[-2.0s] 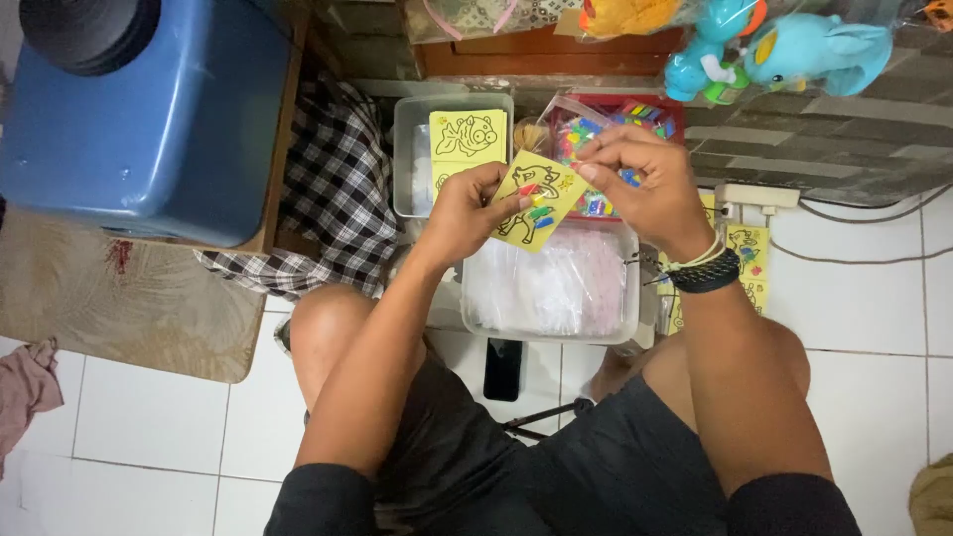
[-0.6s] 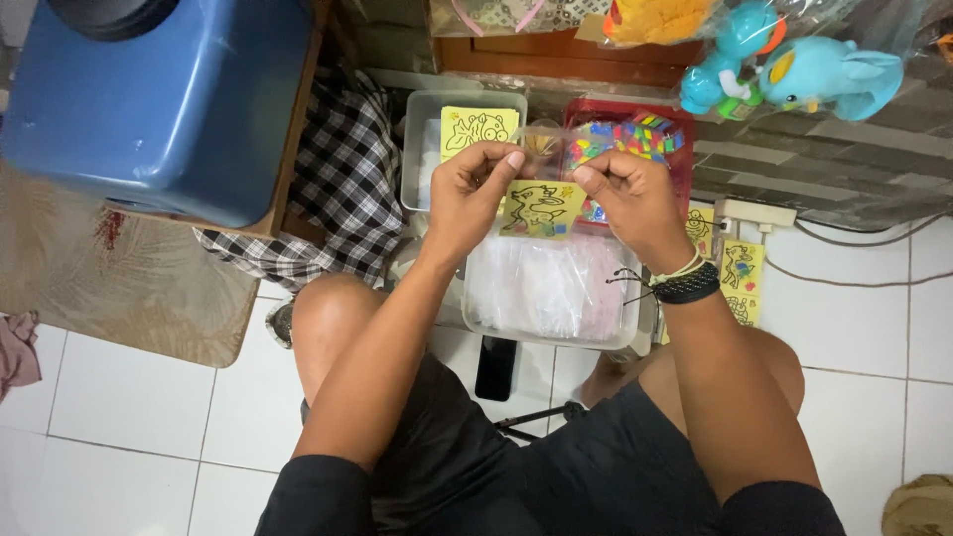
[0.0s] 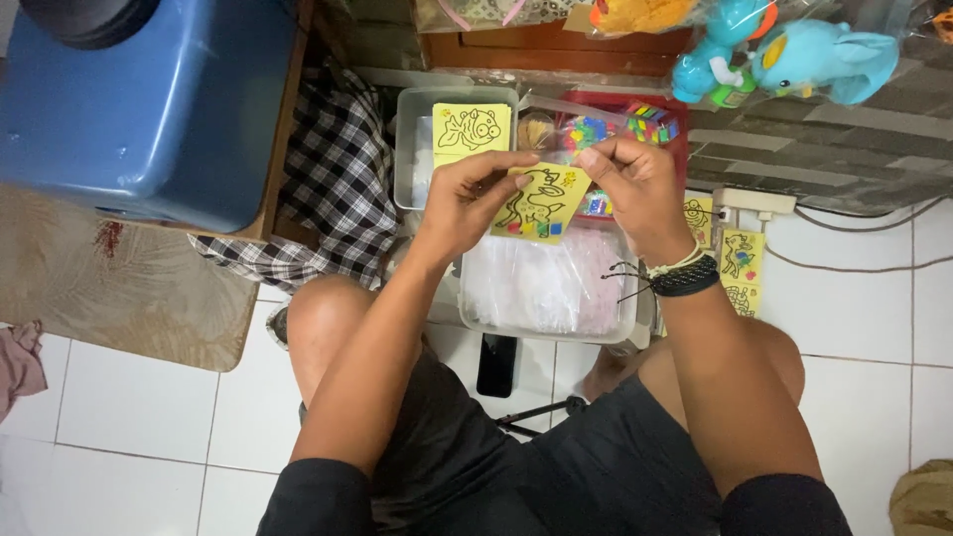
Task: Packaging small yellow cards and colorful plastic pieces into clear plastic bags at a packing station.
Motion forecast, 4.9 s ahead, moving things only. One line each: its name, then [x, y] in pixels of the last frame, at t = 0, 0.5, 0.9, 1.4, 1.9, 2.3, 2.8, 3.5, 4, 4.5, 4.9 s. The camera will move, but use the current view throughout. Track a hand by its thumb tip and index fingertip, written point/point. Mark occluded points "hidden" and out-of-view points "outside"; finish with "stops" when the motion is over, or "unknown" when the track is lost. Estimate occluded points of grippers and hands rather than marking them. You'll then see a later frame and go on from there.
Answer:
bagged yellow deer card with colorful pieces: [539, 199] [530, 188] [533, 183] [533, 187] [540, 193] [545, 183] [545, 174] [557, 176] [688, 152] [859, 197] [828, 251]
left hand: [527, 175]/[540, 154] [520, 161]/[523, 136] [524, 165]/[528, 137] [512, 168]/[511, 156] [513, 176]/[511, 163] [513, 167]/[506, 158] [509, 163]/[503, 154] [507, 165]/[503, 173] [472, 167]/[487, 171] [450, 206]/[455, 191] [460, 247]/[462, 207]
right hand: [581, 150]/[578, 162] [554, 170]/[565, 131] [563, 162]/[569, 137] [564, 167]/[574, 163] [579, 156]/[584, 147] [578, 163]/[587, 154] [578, 159]/[588, 147] [591, 158]/[595, 154] [742, 142]/[749, 120] [906, 209]/[921, 205] [854, 268]/[865, 265]

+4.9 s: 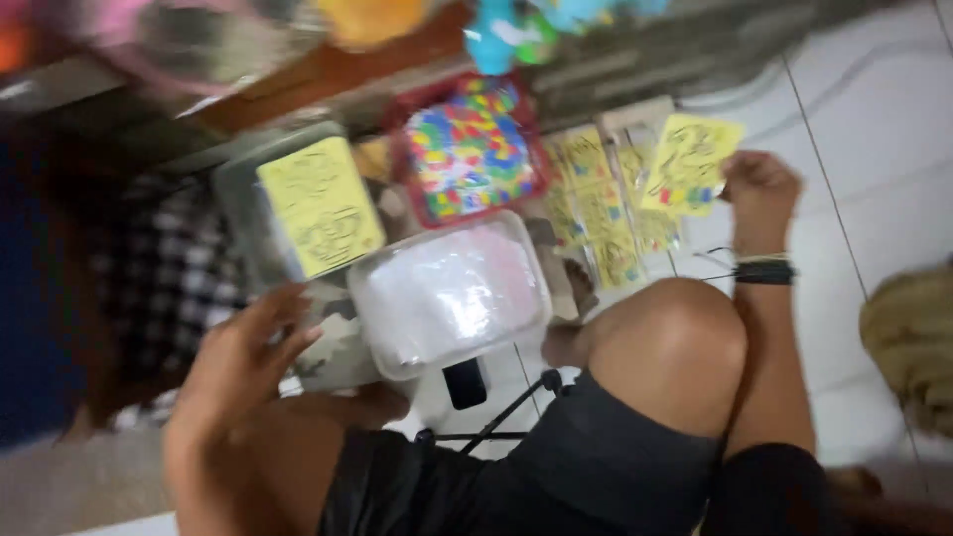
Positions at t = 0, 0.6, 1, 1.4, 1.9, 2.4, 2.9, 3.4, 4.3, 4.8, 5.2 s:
bagged yellow deer card with colorful pieces: [691, 164] [655, 207] [593, 165] [585, 160] stops
clear plastic zip bag: hidden hidden hidden hidden hidden hidden hidden [431, 289] [419, 290] [354, 255] [387, 275]
left hand: [316, 335]/[305, 290] [322, 321]/[313, 288] [324, 311]/[320, 280] [333, 307]/[325, 276] [315, 307]/[322, 291] [355, 308]/[350, 280] [427, 307]/[431, 277] [424, 302]/[438, 286] [413, 301]/[418, 290] [305, 277]/[278, 242] [361, 317]/[340, 256]
right hand: [723, 168]/[730, 162] [670, 194]/[674, 191] [603, 161]/[606, 159] [596, 175]/[606, 182] [598, 168]/[585, 178] [542, 227]/[553, 203] [603, 88]/[599, 68] [435, 321]/[421, 295] [415, 320]/[394, 284] [391, 232]/[397, 216] [397, 230]/[399, 218]

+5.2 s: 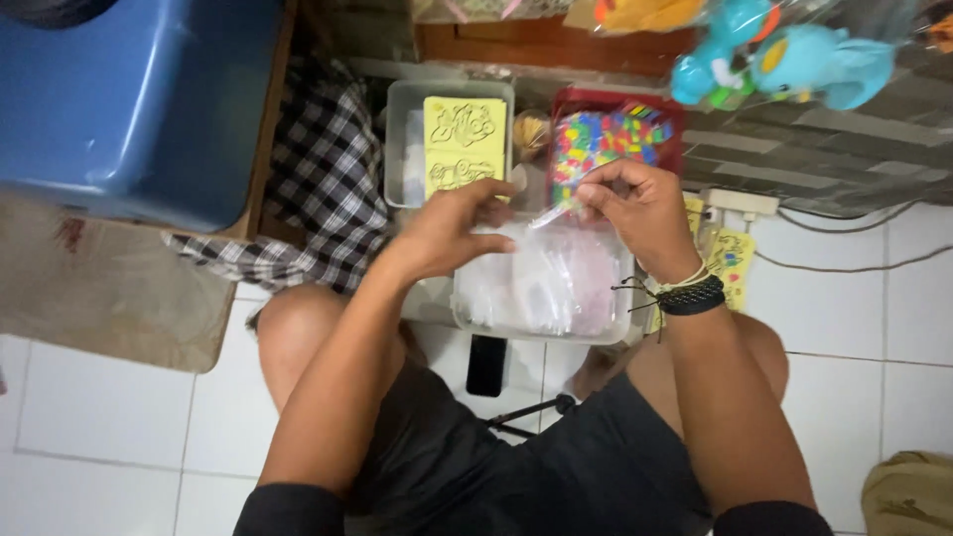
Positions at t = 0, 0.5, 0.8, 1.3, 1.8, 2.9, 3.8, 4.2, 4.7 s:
clear plastic zip bag: [545, 223] [550, 192] [559, 200] [437, 47] [436, 33] [446, 39] [420, 30] [445, 60] [545, 184]
yellow fish card: [465, 124] [465, 124] [465, 124] [465, 124] [465, 124] [542, 160] [467, 116] stops
yellow car card: [462, 173] [462, 173] [462, 173] [462, 173] [462, 173] [462, 173] [462, 173] [548, 156] [640, 94]
left hand: [511, 247]/[517, 189] [533, 218]/[535, 204] [551, 226]/[557, 213] [448, 78]/[441, 73] [437, 69]/[432, 58] [451, 78]/[443, 59] [434, 65]/[425, 45] [450, 93]/[442, 76] [551, 189]/[548, 180]
right hand: [577, 188]/[581, 180] [581, 190]/[588, 155] [595, 176]/[601, 148] [571, 183]/[568, 179] [463, 188]/[471, 146] [568, 155]/[574, 145] [480, 154]/[476, 144] [571, 150]/[580, 139] [646, 129]/[731, 60]

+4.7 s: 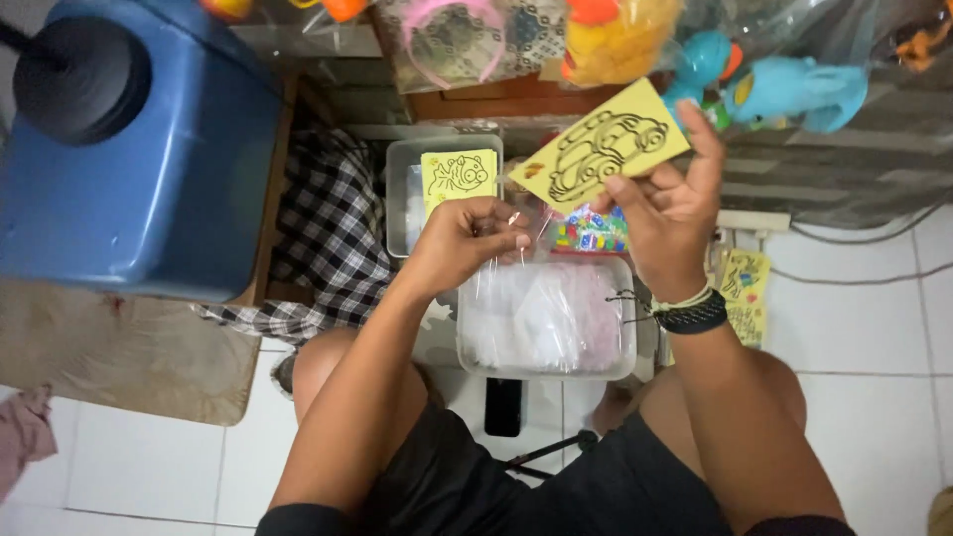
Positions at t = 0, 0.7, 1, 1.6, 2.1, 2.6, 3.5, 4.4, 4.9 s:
clear plastic zip bag: [524, 234] [525, 239] [524, 240] [531, 214] [536, 214] [521, 225] [499, 170] [483, 169] [491, 161]
yellow car card: [600, 147] [583, 156] [561, 176] [527, 216] [531, 221] [511, 245] [487, 197] [474, 196] [485, 191]
left hand: [529, 239]/[527, 230] [527, 241]/[530, 231] [526, 244]/[526, 223] [528, 233]/[524, 226] [531, 232]/[531, 226] [531, 227]/[534, 212] [477, 195]/[477, 194] [464, 198]/[469, 173] [474, 193]/[476, 168]
right hand: [610, 178]/[679, 110] [598, 181]/[641, 116] [592, 184]/[612, 132] [565, 196]/[569, 189] [580, 187]/[563, 183] [539, 226]/[539, 211] [608, 190]/[603, 184] [627, 197]/[618, 158] [619, 189]/[620, 193]

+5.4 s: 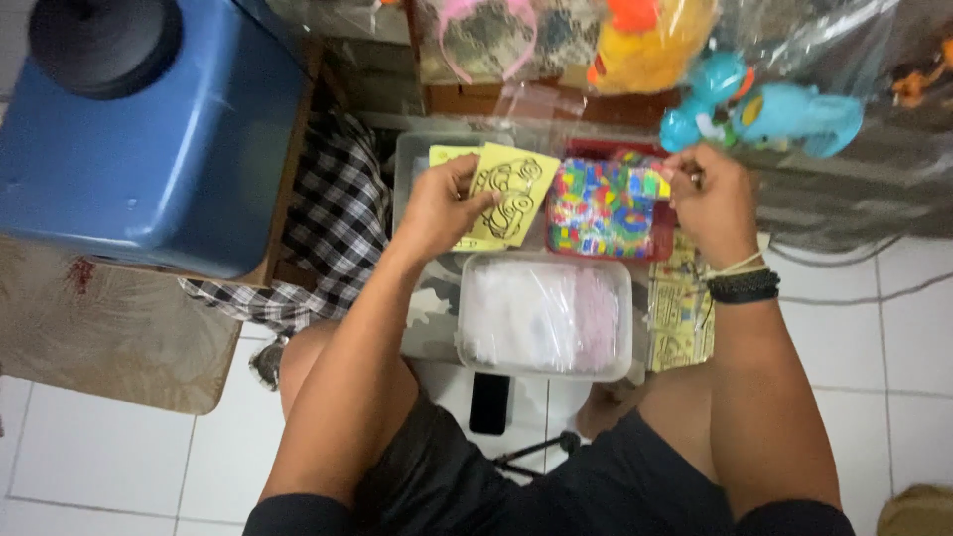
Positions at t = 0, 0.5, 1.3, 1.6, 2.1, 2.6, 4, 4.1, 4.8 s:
clear plastic zip bag: [518, 167] [519, 178] [564, 207] [568, 208] [565, 205] [556, 206] [464, 124] [462, 124] [475, 122]
yellow car card: [509, 195] [511, 205] [549, 227] [554, 226] [551, 223] [546, 219] [459, 140] [458, 140] [471, 145]
strip of colorful plastic pieces: [651, 182] [635, 171] [618, 170] [587, 199] [566, 220] [552, 221] [459, 142] [460, 142] [471, 145]
left hand: [499, 195]/[501, 168] [491, 203]/[493, 190] [535, 231]/[537, 218] [540, 230]/[535, 222] [539, 226]/[540, 217] [531, 220]/[541, 203] [440, 147]/[445, 130] [441, 147]/[446, 132] [455, 147]/[461, 134]
right hand: [670, 169]/[670, 164] [653, 158]/[647, 153] [646, 161]/[643, 150] [608, 185]/[604, 173] [597, 194]/[595, 180] [590, 185]/[587, 185] [528, 187]/[517, 187] [532, 181]/[526, 180] [545, 155]/[548, 161]

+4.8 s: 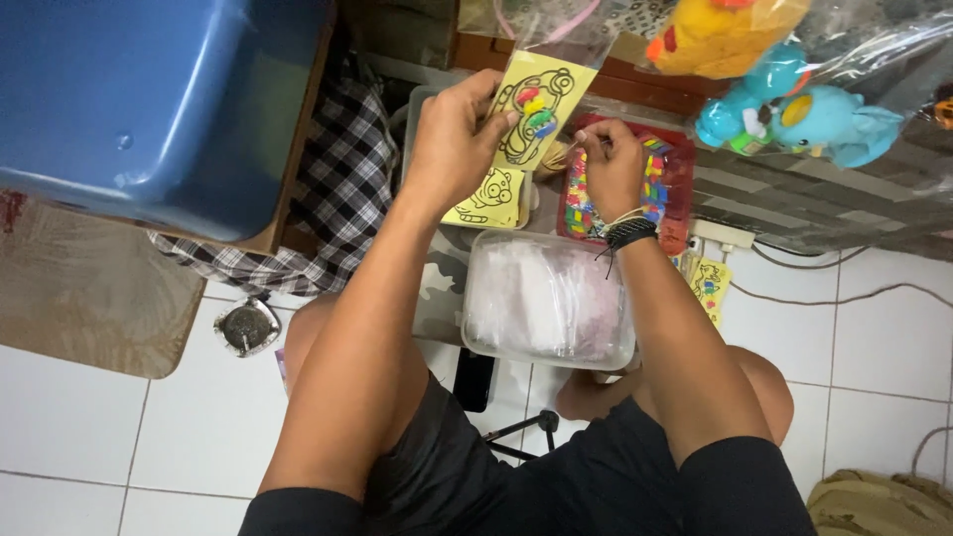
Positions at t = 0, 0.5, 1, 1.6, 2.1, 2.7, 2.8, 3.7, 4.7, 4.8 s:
clear plastic zip bag: [543, 86] [565, 104] [614, 191] [629, 205] [622, 194] [625, 204] [627, 204] [624, 192] [610, 190] [609, 189]
yellow car card: [535, 112] [549, 128] [596, 204] [615, 216] [608, 208] [612, 221] [613, 219] [615, 209] [601, 208] [600, 208]
strip of colorful plastic pieces: [535, 112] [549, 130] [597, 204] [614, 220] [613, 214] [617, 228] [614, 225] [616, 224] [601, 234] [597, 236]
wooden toothpick: [569, 150] [640, 162] [720, 162] [651, 191] hidden hidden hidden hidden hidden hidden
left hand: [516, 112]/[525, 97] [530, 129]/[540, 115] [577, 199]/[558, 204] [585, 217]/[572, 217] [585, 210]/[596, 193] [604, 213]/[603, 205] [608, 204]/[592, 216] [620, 206]/[626, 187] [612, 164]/[620, 146] [606, 162]/[619, 146]
right hand: [583, 131]/[584, 138] [668, 130]/[666, 139] [759, 145]/[758, 154] [667, 175]/[669, 177] [660, 181]/[662, 176] [648, 184]/[648, 181] [658, 176]/[654, 173] [652, 184]/[661, 184] [634, 187]/[638, 182] [639, 180]/[635, 183]

